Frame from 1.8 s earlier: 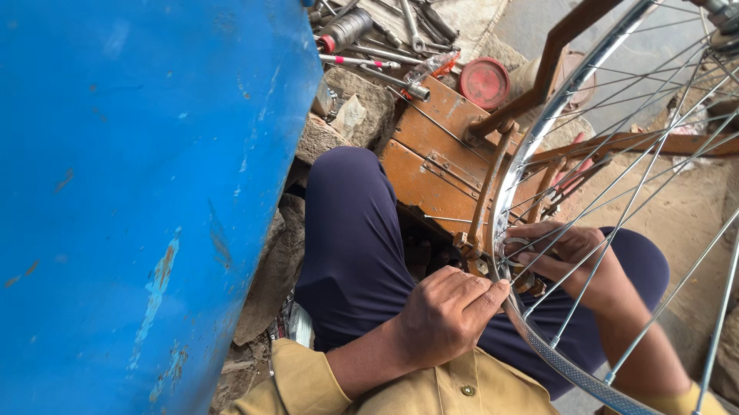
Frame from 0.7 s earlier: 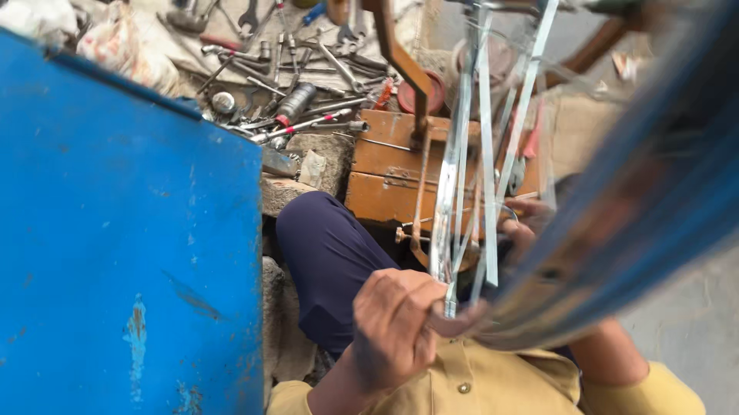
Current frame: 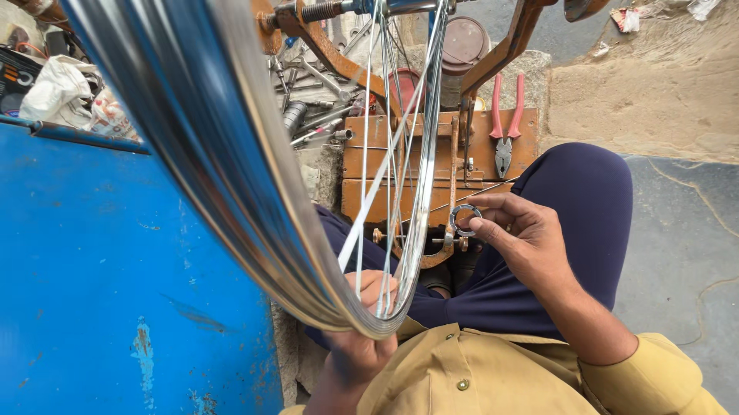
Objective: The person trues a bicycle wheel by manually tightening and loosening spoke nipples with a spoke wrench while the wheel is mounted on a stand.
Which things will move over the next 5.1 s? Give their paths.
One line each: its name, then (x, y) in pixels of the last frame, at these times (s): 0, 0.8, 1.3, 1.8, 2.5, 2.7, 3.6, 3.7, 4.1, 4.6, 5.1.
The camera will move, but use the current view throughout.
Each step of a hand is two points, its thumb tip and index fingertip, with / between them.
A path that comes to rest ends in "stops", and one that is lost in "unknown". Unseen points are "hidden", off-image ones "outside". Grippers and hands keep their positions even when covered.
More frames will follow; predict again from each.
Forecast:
chrome spoked bicycle wheel: (306, 138) (293, 150) (314, 145) (350, 139) (350, 125) (359, 125) (370, 125) (374, 121) (357, 69) (384, 54) (414, 117)
ring-shaped metal spoke wrench: (466, 219) (428, 234) (418, 238) (420, 235) (421, 227) (420, 225) (422, 225) (426, 227) (417, 234) (422, 229) (450, 228)
left hand: (390, 302)/(394, 287) (383, 314)/(389, 295) (394, 219)/(393, 208) (418, 229)/(416, 209) (400, 216)/(414, 205) (398, 212)/(416, 203) (397, 205)/(416, 202) (404, 214)/(420, 210) (418, 227)/(418, 217) (418, 237)/(418, 224) (419, 236)/(424, 205)
right hand: (476, 222)/(470, 202) (437, 238)/(429, 214) (415, 250)/(429, 233) (416, 245)/(429, 229) (417, 239)/(433, 226) (422, 233)/(434, 220) (425, 237)/(432, 235) (430, 240)/(432, 236) (420, 246)/(428, 239) (416, 240)/(428, 239) (431, 238)/(424, 237)

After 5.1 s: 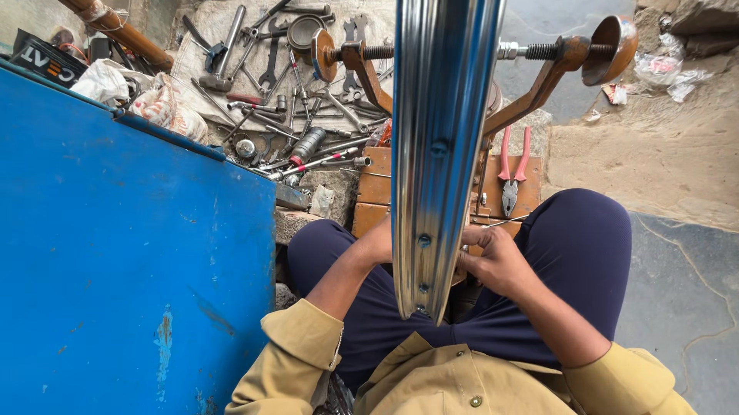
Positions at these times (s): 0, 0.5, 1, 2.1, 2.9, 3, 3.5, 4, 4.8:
chrome spoked bicycle wheel: (441, 144) (447, 143) (477, 146) (465, 151) (451, 151) (453, 151) (462, 150) (509, 143) (391, 137)
ring-shaped metal spoke wrench: (466, 246) hidden hidden hidden hidden hidden hidden (440, 239) (450, 211)
left hand: (437, 251)/(442, 224) (431, 234)/(432, 219) (434, 228)/(434, 221) (444, 248)/(443, 243) (440, 240)/(439, 222) (439, 235)/(438, 227) (436, 239)/(435, 233) (389, 252)/(396, 250) (430, 274)/(418, 258)
right hand: (449, 254)/(442, 252) (449, 249)/(444, 243) (450, 240)/(450, 223) (450, 261)/(454, 259) (451, 254)/(445, 249) (449, 255)/(446, 246) (450, 254)/(451, 244) (449, 243)/(449, 234) (456, 206)/(456, 210)

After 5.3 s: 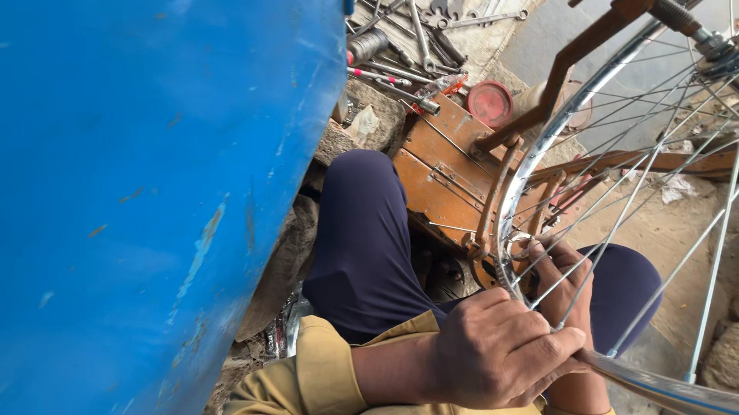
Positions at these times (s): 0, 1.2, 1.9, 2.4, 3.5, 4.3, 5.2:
chrome spoked bicycle wheel: (633, 190) (630, 207) (626, 204) (621, 199) (634, 205) stops
ring-shaped metal spoke wrench: (522, 247) (580, 254) (574, 252) (583, 251) (517, 265) (520, 261) (549, 249)
left hand: (567, 369)/(580, 335) (491, 318)/(481, 295) (506, 321)/(495, 293) (529, 344)/(524, 311) (531, 263)/(523, 245) (549, 240)/(542, 233) (543, 255)/(528, 238)
right hand: (533, 244)/(523, 248) (588, 258)/(581, 261) (581, 256)/(580, 265) (591, 256)/(582, 261) (522, 272)/(517, 263) (533, 270)/(525, 263) (541, 259)/(537, 251)

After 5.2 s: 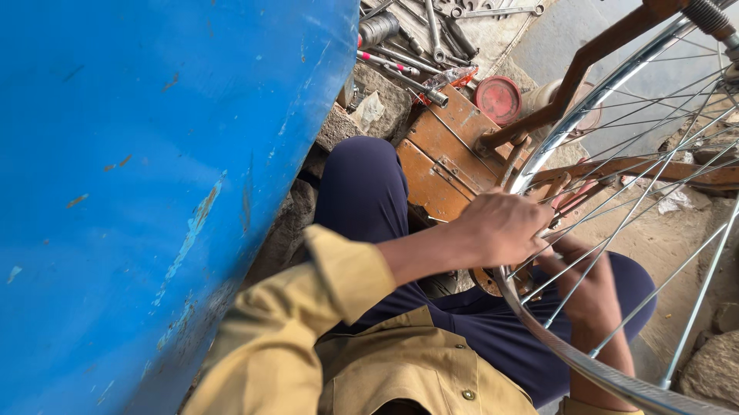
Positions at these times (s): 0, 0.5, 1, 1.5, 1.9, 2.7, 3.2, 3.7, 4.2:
chrome spoked bicycle wheel: (637, 202) (640, 198) (647, 199) (657, 183) (729, 141) outside outside (675, 169) (653, 200)
ring-shaped metal spoke wrench: (548, 244) (566, 238) (549, 248) (522, 252) (519, 256) (517, 257) (515, 259) (566, 245) (579, 255)
left hand: (543, 249)/(528, 231) (507, 299)/(501, 284) (520, 317)/(516, 293) (535, 335)/(532, 312) (539, 244)/(541, 237) (525, 261)/(527, 259) (541, 271)/(523, 249) (579, 365)/(574, 338) (475, 281)/(460, 265)
right hand: (539, 254)/(535, 246) (573, 251)/(566, 247) (559, 258)/(550, 255) (530, 261)/(518, 262) (520, 266)/(515, 267) (515, 264)/(515, 265) (526, 268)/(520, 264) (574, 251)/(564, 252) (579, 262)/(577, 270)

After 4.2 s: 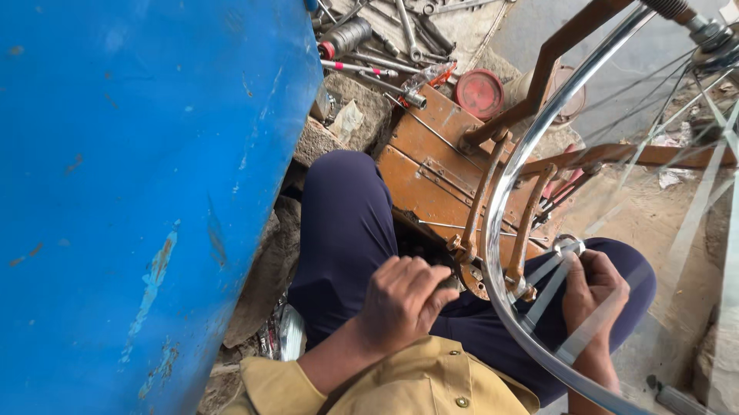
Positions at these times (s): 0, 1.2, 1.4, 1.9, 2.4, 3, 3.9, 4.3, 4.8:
chrome spoked bicycle wheel: (629, 196) (614, 196) (613, 190) (664, 134) (723, 92) (732, 92) (712, 105) (666, 165) (646, 174)
ring-shaped metal spoke wrench: (568, 247) (560, 244) (562, 250) (506, 254) (509, 266) (507, 264) (513, 264) (545, 240) (564, 251)
left hand: (458, 292)/(443, 275) (497, 312)/(499, 291) (527, 350)/(525, 324) (506, 256)/(502, 244) (534, 270)/(511, 248) (534, 243)/(539, 235) (531, 280)/(508, 253) (536, 355)/(529, 328) (497, 321)/(493, 291)
right hand: (568, 254)/(568, 261) (563, 253)/(563, 261) (574, 256)/(568, 253) (512, 274)/(502, 268) (517, 268)/(511, 246) (522, 260)/(515, 259) (514, 270)/(511, 254) (556, 247)/(544, 248) (574, 260)/(564, 259)

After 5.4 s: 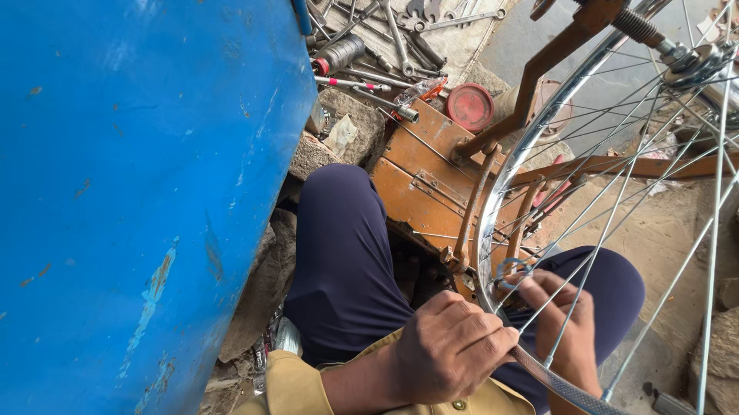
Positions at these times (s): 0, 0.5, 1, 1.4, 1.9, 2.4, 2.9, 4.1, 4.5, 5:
chrome spoked bicycle wheel: (624, 196) (627, 200) (617, 194) (625, 183) (683, 149) (659, 175) (636, 196) (631, 202) (620, 197) (619, 198)
ring-shaped metal spoke wrench: (514, 273) (507, 273) (513, 285) (508, 293) (501, 284) (494, 290) (509, 283) (527, 263) (509, 287) (510, 284)
left hand: (516, 360)/(513, 333) (509, 280)/(505, 275) (532, 262)/(525, 264) (525, 285)/(523, 282) (524, 291)/(531, 288) (522, 285)/(502, 277) (530, 281)/(504, 267) (536, 282)/(513, 260) (534, 264)/(526, 266) (532, 270)/(520, 271)
right hand: (526, 283)/(514, 279) (512, 285)/(505, 275) (514, 296)/(513, 292) (513, 298)/(513, 300) (516, 294)/(516, 293) (521, 298)/(510, 284) (515, 289)/(506, 284) (525, 282)/(518, 269) (510, 289)/(507, 287) (510, 290)/(508, 284)

